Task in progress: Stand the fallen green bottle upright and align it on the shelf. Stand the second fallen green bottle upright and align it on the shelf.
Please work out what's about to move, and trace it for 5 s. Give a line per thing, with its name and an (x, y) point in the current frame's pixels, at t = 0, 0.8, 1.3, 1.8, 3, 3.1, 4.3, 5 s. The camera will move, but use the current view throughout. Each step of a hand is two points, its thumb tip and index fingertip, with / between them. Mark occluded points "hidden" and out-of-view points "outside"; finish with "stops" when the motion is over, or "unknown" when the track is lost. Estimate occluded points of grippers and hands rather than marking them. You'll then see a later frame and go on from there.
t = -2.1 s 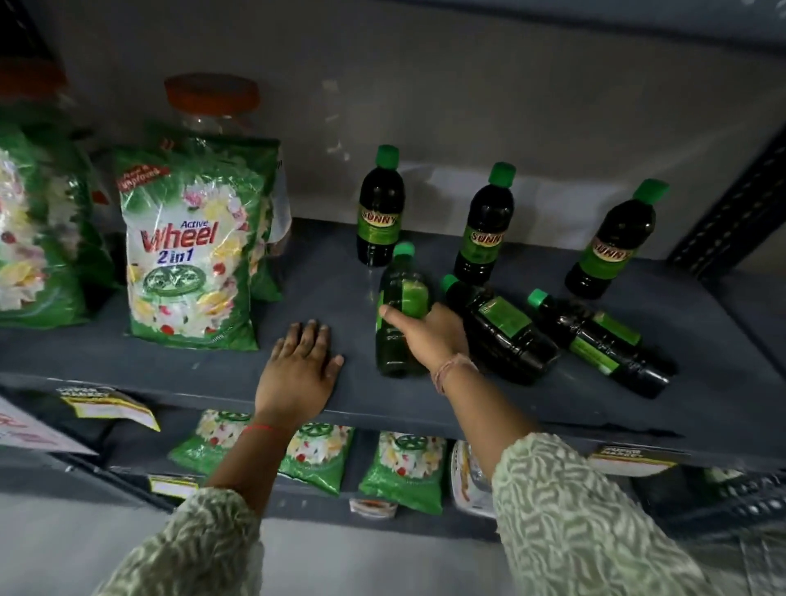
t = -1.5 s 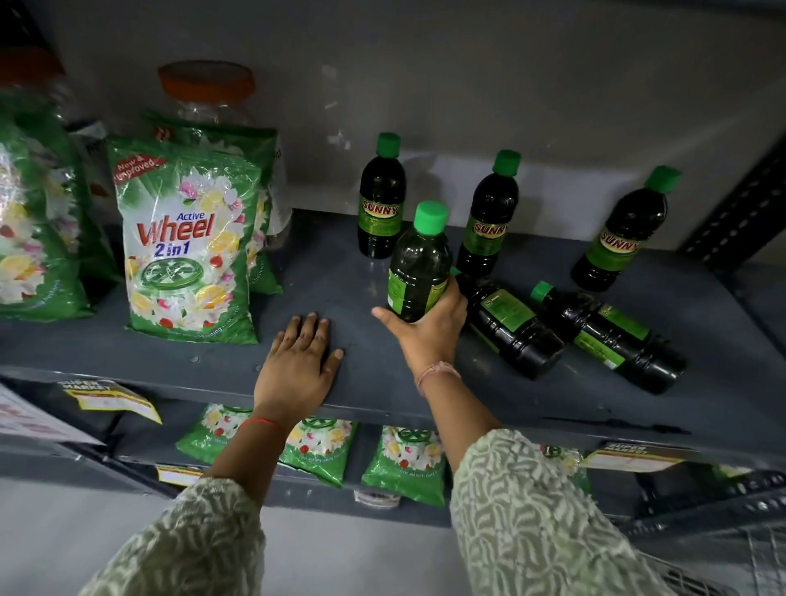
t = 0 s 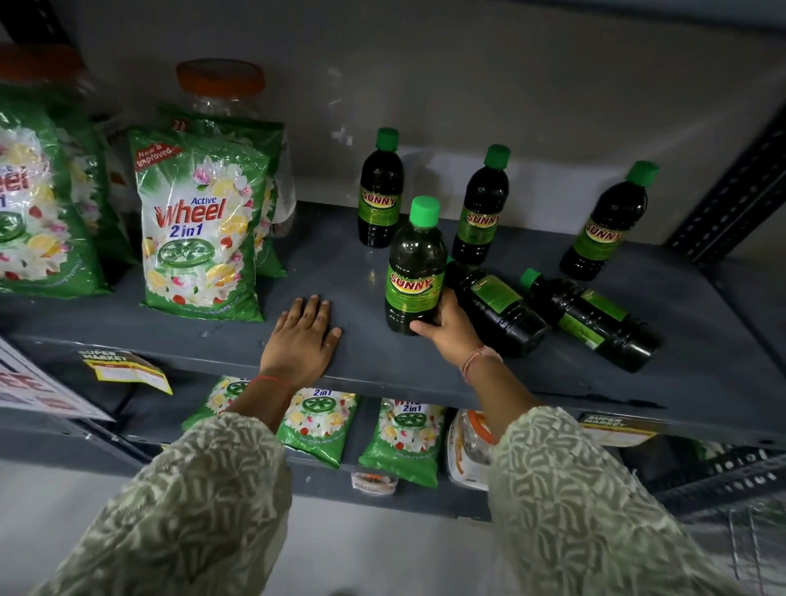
dark green Sunny bottle with green cap: (415, 270) (413, 310) stops
dark green Sunny bottle with green cap: (497, 307) (497, 307) (488, 303) (491, 265) (490, 278) (491, 275) (494, 322) (492, 324)
dark green Sunny bottle with green cap: (592, 321) (592, 321) (592, 321) (592, 321) (592, 321) (592, 321) (592, 321) (572, 315)
left hand: (337, 325)/(325, 297) (336, 325)/(323, 297) (354, 325)/(344, 297) (355, 326)/(343, 298) (353, 325)/(344, 295) (354, 324)/(343, 295) (357, 335)/(346, 305) (362, 335)/(353, 306)
right hand: (410, 326)/(427, 290) (415, 372)/(419, 325) (462, 331)/(493, 305) (451, 298)/(508, 278) (468, 330)/(510, 276) (455, 329)/(504, 283) (469, 381)/(498, 347) (546, 332)/(570, 314)

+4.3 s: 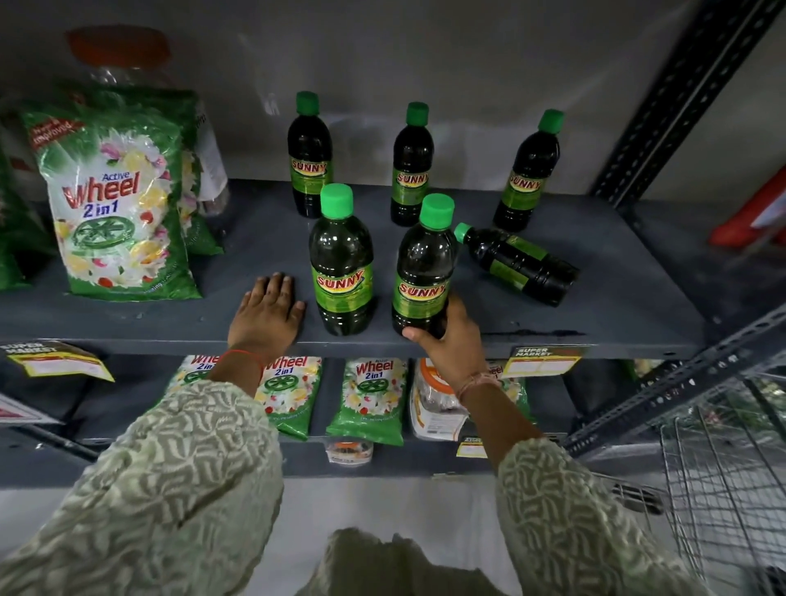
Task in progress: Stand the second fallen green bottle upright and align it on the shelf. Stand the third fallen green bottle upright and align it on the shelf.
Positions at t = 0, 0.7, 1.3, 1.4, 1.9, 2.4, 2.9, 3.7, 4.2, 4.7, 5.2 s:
dark green Sunny bottle with green cap: (519, 264) (500, 260) (502, 231) (502, 227) (491, 238) (491, 235) (497, 258) (502, 275) (546, 278) (593, 281) (599, 281)
left hand: (298, 301)/(285, 274) (303, 301)/(294, 274) (304, 301)/(295, 273) (303, 300)/(295, 273) (306, 300)/(295, 273) (304, 300)/(294, 274) (304, 301)/(293, 273) (428, 355)/(387, 317) (448, 334)/(411, 310) (458, 332)/(420, 307) (453, 334)/(416, 304)
right hand: (407, 329)/(432, 296) (478, 279)/(501, 261) (469, 268)/(513, 236) (456, 267)/(520, 233) (469, 293)/(499, 242) (473, 296)/(496, 257) (465, 313)/(498, 293) (462, 338)/(507, 294) (510, 335)/(544, 305) (548, 339)/(581, 311) (549, 346)/(605, 319)

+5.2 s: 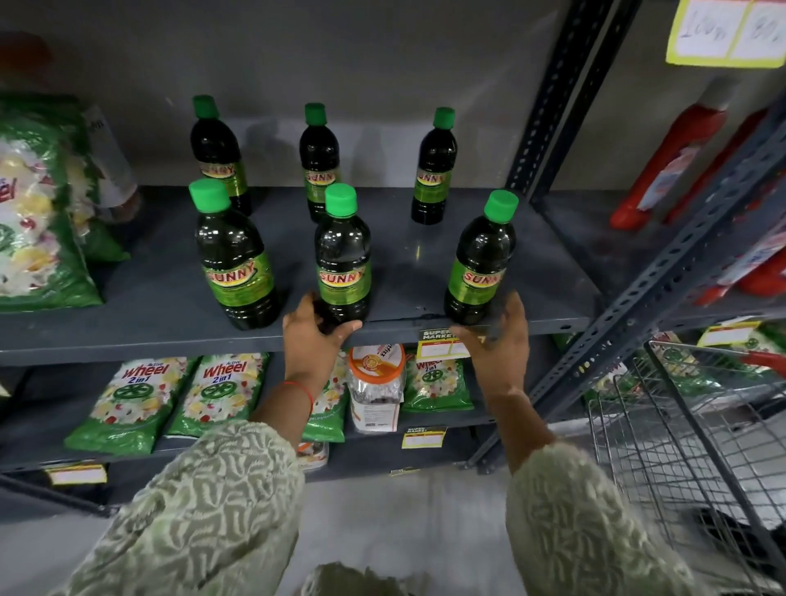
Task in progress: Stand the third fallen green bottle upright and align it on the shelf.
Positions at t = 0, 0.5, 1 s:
dark green Sunny bottle with green cap: (235, 259) (236, 262) (175, 264)
left hand: (358, 321)/(324, 296) (275, 317)/(228, 286) (218, 322)/(184, 300)
right hand: (446, 326)/(500, 298) (329, 322)/(367, 279) (313, 321)/(351, 283)

